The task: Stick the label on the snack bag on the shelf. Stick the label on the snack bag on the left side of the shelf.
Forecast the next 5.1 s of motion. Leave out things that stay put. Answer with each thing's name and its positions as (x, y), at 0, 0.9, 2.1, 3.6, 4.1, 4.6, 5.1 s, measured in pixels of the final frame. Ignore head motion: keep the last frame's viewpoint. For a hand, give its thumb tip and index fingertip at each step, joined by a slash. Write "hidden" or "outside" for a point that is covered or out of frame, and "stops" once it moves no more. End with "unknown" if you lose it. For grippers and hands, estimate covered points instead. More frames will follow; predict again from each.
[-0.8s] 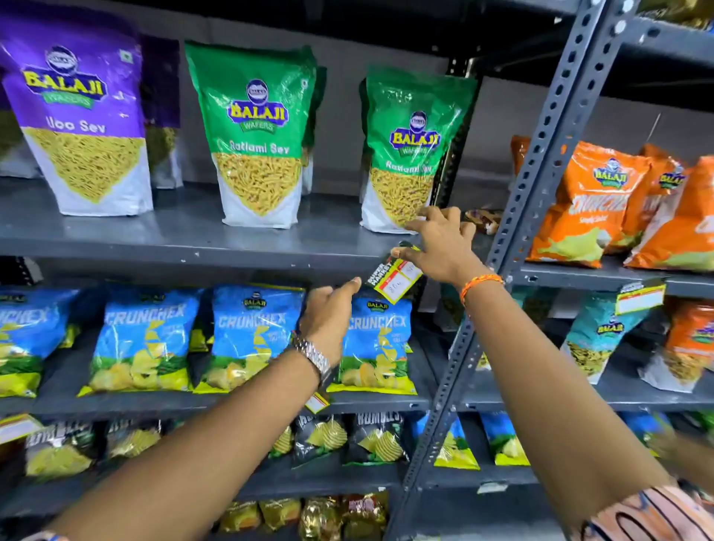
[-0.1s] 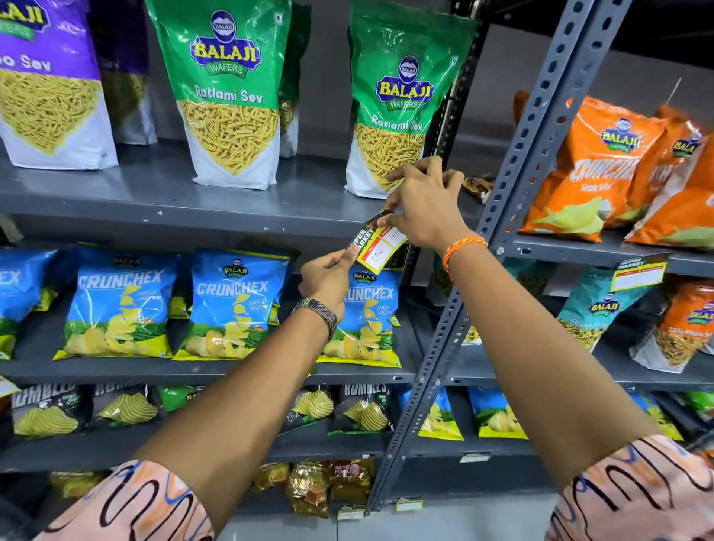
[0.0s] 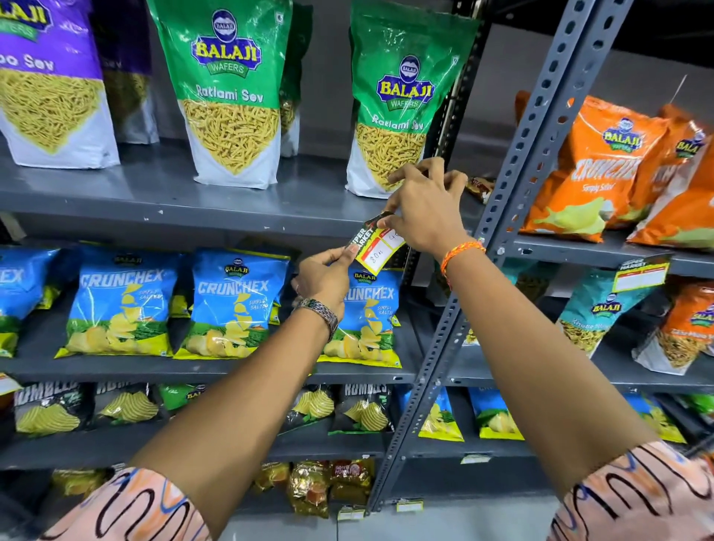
left hand: (362, 233)/(354, 245) (341, 219)/(331, 224) (282, 227)/(264, 203) outside outside outside outside
right hand: (385, 219)/(391, 214) (388, 232)/(401, 240) (364, 224)/(388, 223) outside outside outside outside

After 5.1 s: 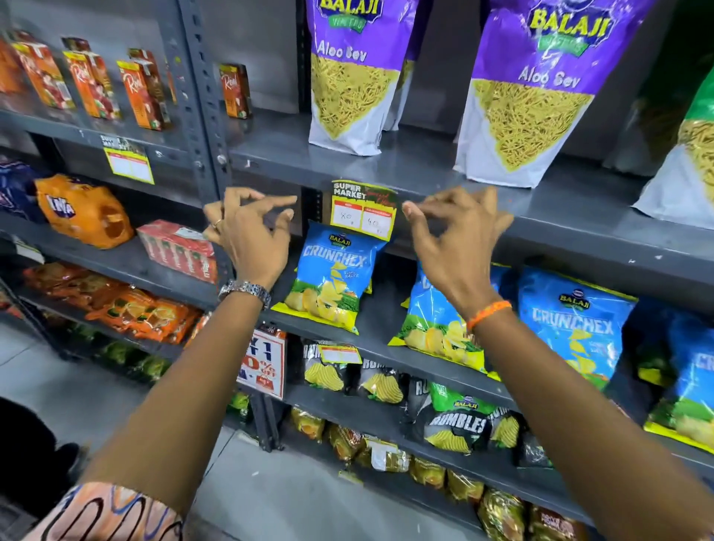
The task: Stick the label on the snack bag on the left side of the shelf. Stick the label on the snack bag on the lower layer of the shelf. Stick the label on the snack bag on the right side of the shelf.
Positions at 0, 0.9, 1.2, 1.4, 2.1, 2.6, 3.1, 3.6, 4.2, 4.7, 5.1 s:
yellow supermarket price label: (623, 422) (623, 422) (623, 422) (623, 422) (623, 422) (623, 422) (625, 425) (627, 427) (604, 433) (659, 473) (656, 471)
left hand: (289, 207)/(288, 193) (322, 345)/(319, 352) (319, 340)/(314, 345) (320, 338)/(312, 340) (321, 334)/(306, 338) (308, 335)/(304, 328) (473, 356)/(474, 337) (639, 403)/(618, 394) (633, 409)/(613, 397) (681, 447)/(664, 437) (665, 461)/(653, 451)
right hand: (409, 200)/(410, 208) (348, 341)/(352, 339) (359, 350)/(362, 350) (358, 353)/(362, 353) (332, 348)/(352, 339) (342, 341)/(363, 340) (607, 399)/(616, 408) (664, 442)/(651, 449) (635, 429)/(643, 448) (697, 467)/outside (700, 474)/outside

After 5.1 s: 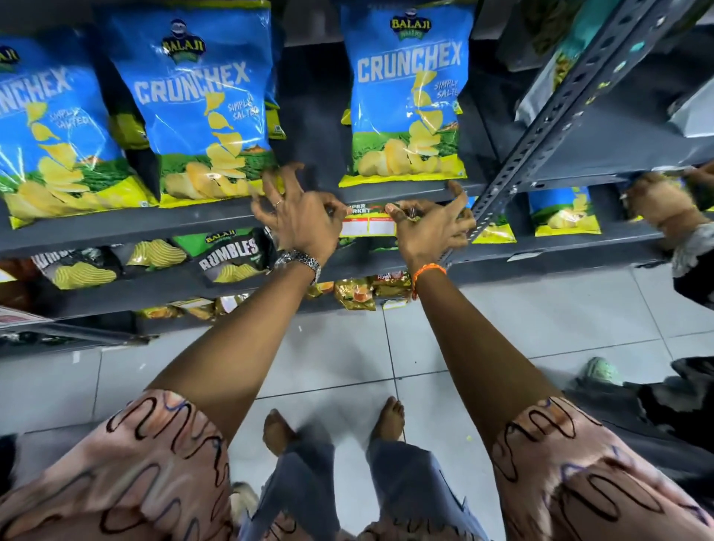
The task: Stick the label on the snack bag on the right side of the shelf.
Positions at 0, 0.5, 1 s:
left hand: (347, 213)/(337, 208) (345, 213)/(325, 207) (302, 231)/(298, 195)
right hand: (387, 208)/(398, 212) (389, 201)/(406, 206) (369, 201)/(386, 188)

